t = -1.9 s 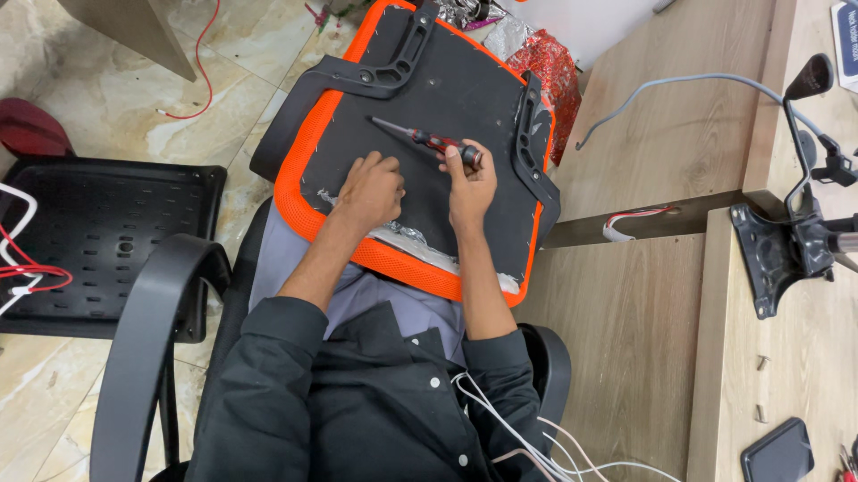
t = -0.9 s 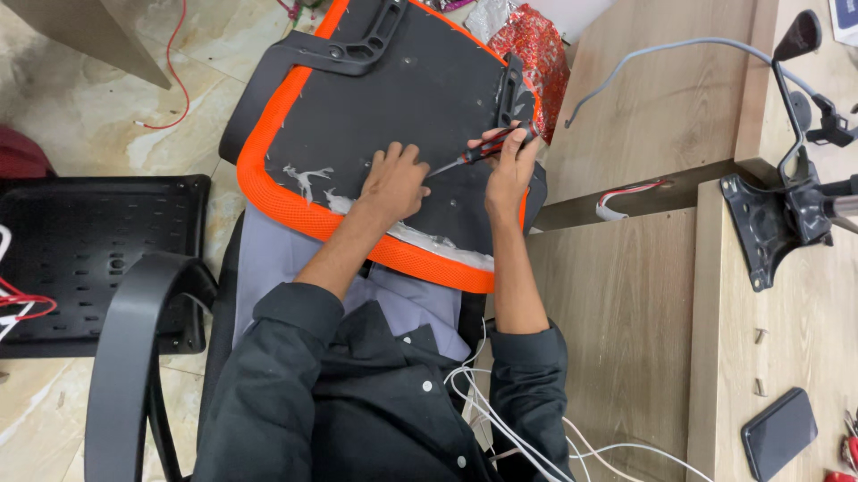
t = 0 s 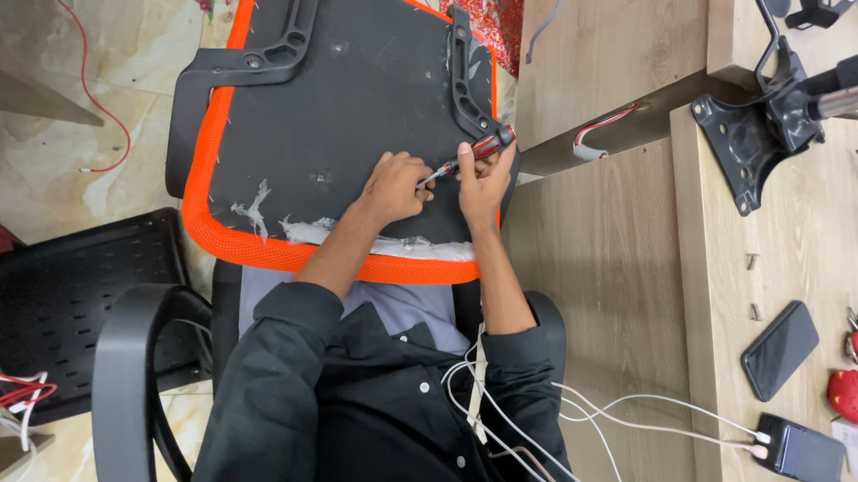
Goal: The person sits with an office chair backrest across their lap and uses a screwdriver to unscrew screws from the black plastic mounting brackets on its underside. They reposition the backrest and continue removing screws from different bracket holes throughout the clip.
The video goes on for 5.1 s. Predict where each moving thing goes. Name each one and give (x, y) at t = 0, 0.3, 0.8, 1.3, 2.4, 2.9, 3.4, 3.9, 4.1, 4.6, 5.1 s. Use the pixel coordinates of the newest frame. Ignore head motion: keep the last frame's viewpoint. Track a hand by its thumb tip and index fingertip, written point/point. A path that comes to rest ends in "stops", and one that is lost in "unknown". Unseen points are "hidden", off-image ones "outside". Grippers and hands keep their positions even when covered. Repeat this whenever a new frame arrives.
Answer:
red and black screwdriver: (466, 157) (468, 155) (482, 167) (474, 159) stops
right hand: (465, 148)/(509, 124) (462, 152)/(505, 109) (470, 174)/(506, 131) (457, 168)/(477, 136) (462, 173)/(482, 143) (450, 178)/(468, 152) (458, 176)/(488, 136) (461, 170)/(479, 142) (458, 172)/(477, 142) (458, 169)/(480, 140) (464, 170)/(485, 138)

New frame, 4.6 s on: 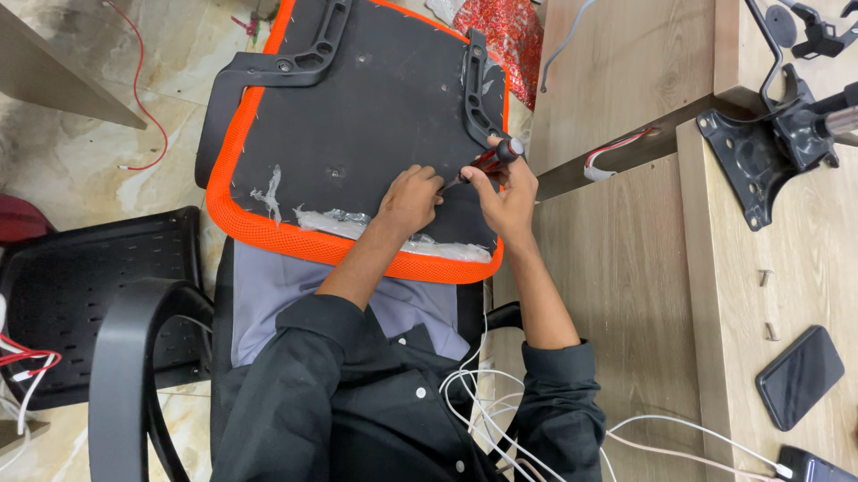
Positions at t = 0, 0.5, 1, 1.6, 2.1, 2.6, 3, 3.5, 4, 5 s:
right hand: (467, 169)/(489, 142) (473, 172)/(495, 141) (471, 177)/(490, 139) (471, 176)/(492, 151) (465, 188)/(483, 154) (466, 183)/(484, 150) (470, 185)/(484, 148) (473, 189)/(482, 154) (485, 182)/(499, 148) (474, 183)/(487, 149)

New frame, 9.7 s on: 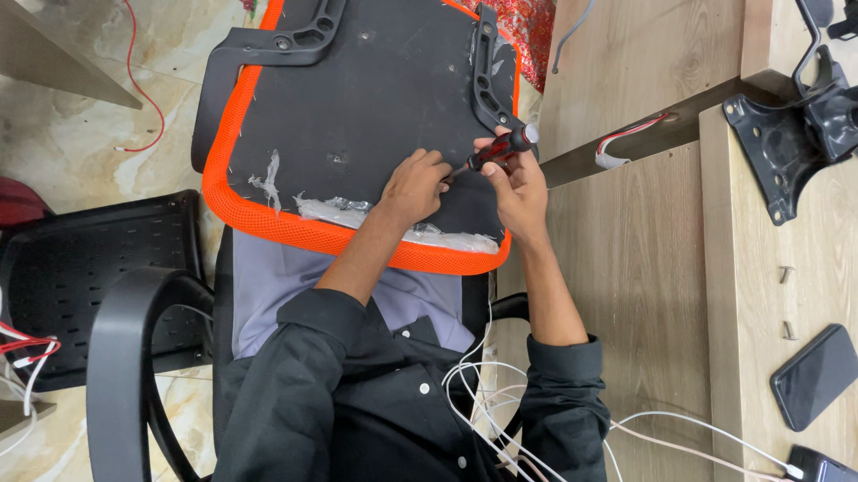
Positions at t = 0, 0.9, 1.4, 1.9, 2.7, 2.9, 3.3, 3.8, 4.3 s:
left hand: (442, 187)/(445, 182) (450, 182)/(450, 180) (452, 182)/(448, 182) (447, 184)/(449, 182) (447, 184)/(449, 179) (455, 183)/(455, 177) stops

